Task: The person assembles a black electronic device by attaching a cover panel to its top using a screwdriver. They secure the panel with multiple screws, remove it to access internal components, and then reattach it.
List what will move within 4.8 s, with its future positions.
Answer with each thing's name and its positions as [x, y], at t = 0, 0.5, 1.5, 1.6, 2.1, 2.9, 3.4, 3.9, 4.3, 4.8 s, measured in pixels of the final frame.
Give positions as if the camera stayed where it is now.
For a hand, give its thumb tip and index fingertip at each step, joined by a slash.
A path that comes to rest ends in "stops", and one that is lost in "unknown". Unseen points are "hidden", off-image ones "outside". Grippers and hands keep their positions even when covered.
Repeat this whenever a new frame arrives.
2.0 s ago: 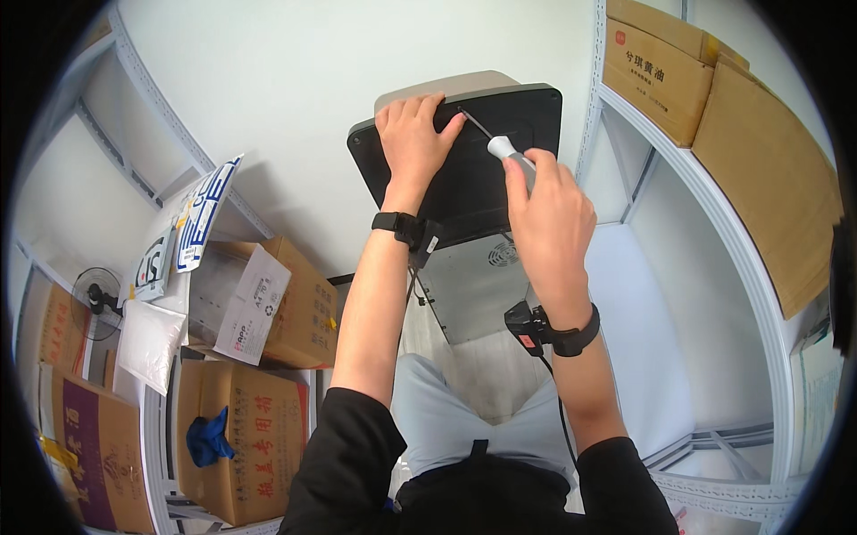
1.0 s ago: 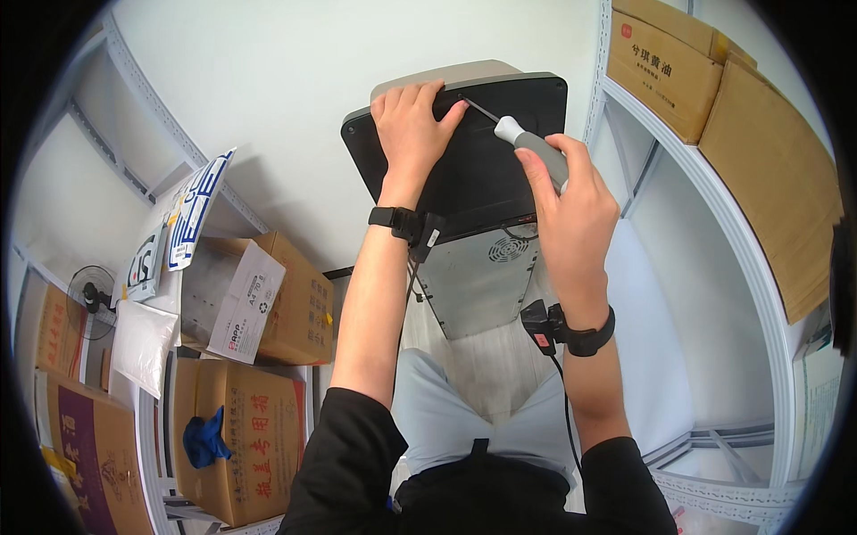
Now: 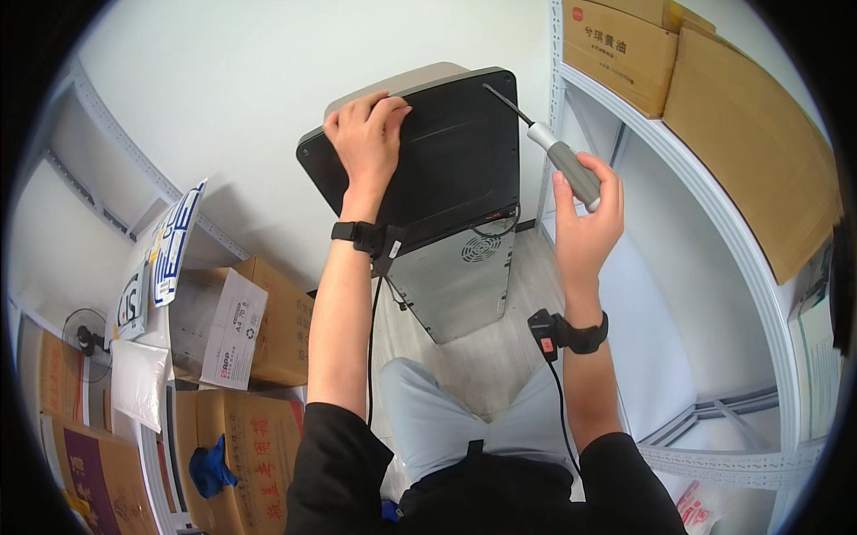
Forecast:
gray and white screwdriver: [545, 138] [572, 156] [549, 191] [547, 191] [546, 182] [555, 184] [546, 192] [547, 186] [547, 185] [554, 197]
left hand: [404, 107]/[400, 104] [393, 103]/[386, 101] [383, 88]/[388, 90] stops
right hand: [563, 176]/[581, 160] [586, 185]/[603, 173] [556, 216]/[571, 203] [555, 216]/[571, 203] [554, 203]/[566, 189] [566, 204]/[582, 189] [556, 211]/[566, 208] [562, 202]/[577, 199] [560, 209]/[570, 198] [572, 235]/[572, 224]

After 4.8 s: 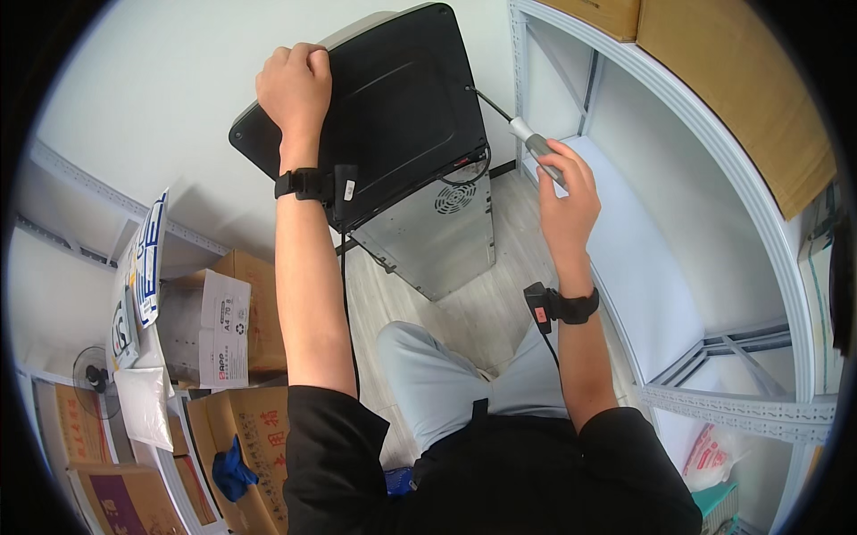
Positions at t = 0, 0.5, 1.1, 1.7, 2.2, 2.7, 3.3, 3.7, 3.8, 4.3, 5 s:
gray and white screwdriver: [522, 131] [535, 145] [504, 93] [514, 114] [516, 112] [498, 103] [495, 102] [505, 98] [502, 103] [304, 169] [260, 181]
left hand: [313, 52]/[318, 55] [315, 54]/[322, 58] [321, 57]/[327, 60] [330, 61]/[335, 65] [327, 61]/[333, 63] [313, 51]/[321, 55] [254, 69]/[264, 57] [234, 116]/[239, 103] [234, 120]/[239, 106] stops
right hand: [549, 170]/[548, 158] [510, 151]/[511, 140] [475, 94]/[480, 98] [490, 99]/[490, 98] [490, 98]/[486, 99] [468, 99]/[476, 98] [465, 100]/[479, 96] [472, 102]/[493, 93] [473, 123]/[487, 99] [341, 196]/[330, 163] [292, 219]/[275, 189]

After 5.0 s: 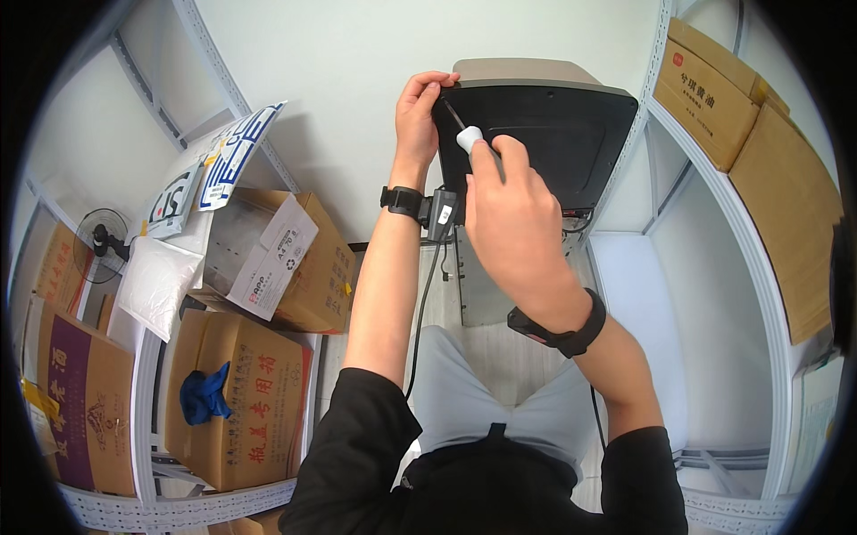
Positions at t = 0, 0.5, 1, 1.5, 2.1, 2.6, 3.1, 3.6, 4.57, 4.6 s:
gray and white screwdriver: [471, 139] [482, 135] [480, 128] [479, 121] [497, 134] [501, 136] [486, 133] [471, 136] stops
left hand: [435, 83]/[445, 76] [436, 81]/[446, 74] [433, 79]/[443, 72] [435, 79]/[446, 72] [434, 81]/[446, 70] [453, 106]/[451, 74] [456, 103]/[455, 74] stops
right hand: [477, 183]/[484, 152] [480, 161]/[505, 126] [491, 163]/[500, 139] [489, 153]/[493, 128] [522, 177]/[520, 167] [525, 180]/[527, 170] [509, 175]/[509, 163] [480, 171]/[497, 151] [485, 181]/[491, 145] [485, 180]/[494, 145]

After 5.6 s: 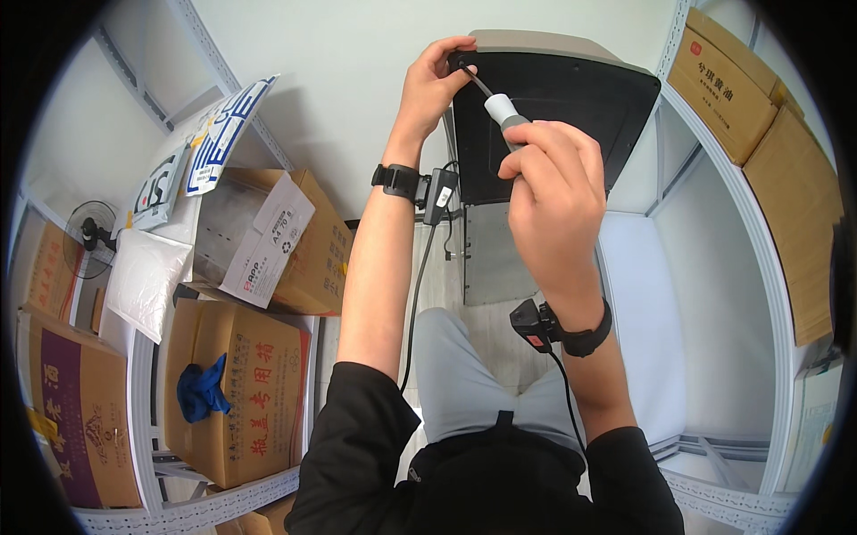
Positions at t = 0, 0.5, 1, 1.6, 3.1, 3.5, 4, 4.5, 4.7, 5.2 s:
gray and white screwdriver: [502, 111] [554, 121] [666, 153] [695, 178] [675, 274] [665, 291] [665, 293] [684, 237] [675, 185] [660, 152]
left hand: [476, 71]/[475, 41] [467, 60]/[469, 37] [423, 36]/[431, 27] [407, 52]/[421, 45] [560, 309]/[558, 311] [548, 313]/[546, 311] [544, 307]/[545, 305] [581, 278]/[587, 276] [528, 153]/[533, 143] [445, 45]/[446, 36]
right hand: [526, 165]/[515, 165] [590, 186]/[580, 181] [677, 206]/[688, 187] [687, 226]/[677, 193] [675, 288]/[665, 278] [666, 302]/[653, 294] [666, 304]/[654, 295] [668, 243]/[663, 235] [657, 183]/[658, 179] [640, 149]/[636, 136]

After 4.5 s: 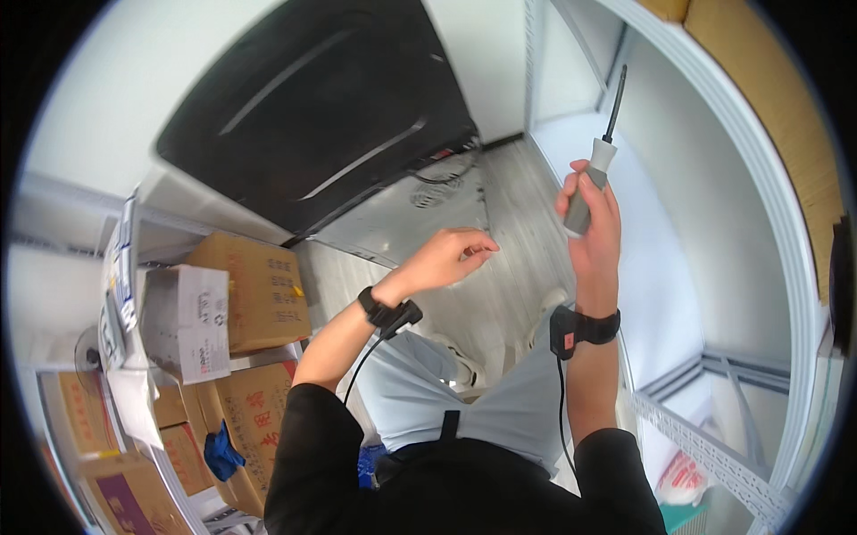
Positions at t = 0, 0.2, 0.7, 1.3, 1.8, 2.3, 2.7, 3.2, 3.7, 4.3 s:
gray and white screwdriver: [601, 156] [537, 92] [471, 56] [415, 181] [390, 177] [308, 148] [365, 111] outside outside [535, 39]
left hand: [477, 254]/[486, 246] [260, 213]/[257, 197] [164, 138]/[168, 118] [163, 136]/[166, 112] [184, 146]/[173, 119] [168, 175]/[164, 140] [167, 158]/[165, 143] [167, 141]/[168, 140] [176, 123]/[174, 125] [285, 22]/[270, 14]
right hand: [574, 179]/[567, 164] [498, 105]/[502, 96] [427, 77]/[425, 54] [385, 197]/[386, 180] [357, 192]/[360, 172] [269, 182]/[276, 150] [312, 139]/[323, 117] [417, 3]/outside outside [495, 48]/[493, 44]

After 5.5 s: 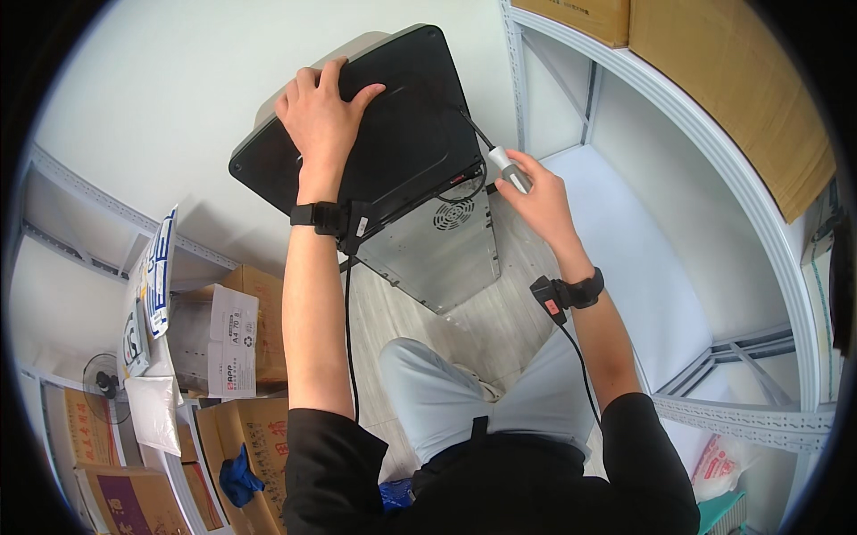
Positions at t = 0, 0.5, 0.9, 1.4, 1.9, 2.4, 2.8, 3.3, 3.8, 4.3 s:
gray and white screwdriver: [501, 158] [520, 121] [507, 74] [436, 64] [425, 98] [456, 42] [473, 36] [464, 25] [466, 24] [456, 31]
black cover panel: [371, 138] [371, 138] [371, 138] [371, 138] [371, 138] [371, 138] [371, 138] [376, 157] stops
left hand: [379, 85]/[342, 62] [383, 88]/[346, 65] [386, 90]/[351, 64] [382, 90]/[350, 62] [381, 89]/[349, 65] [381, 88]/[353, 61] [307, 108]/[281, 92] [240, 168]/[244, 151] [249, 177]/[234, 141] [252, 170]/[241, 137]
right hand: [501, 181]/[509, 153] [514, 148]/[527, 118] [482, 83]/[481, 76] [441, 72]/[447, 49] [428, 99]/[437, 72] [444, 51]/[456, 28] [442, 36]/[452, 34] [435, 28]/[448, 30] [436, 32]/[453, 35] [428, 27]/[441, 33]

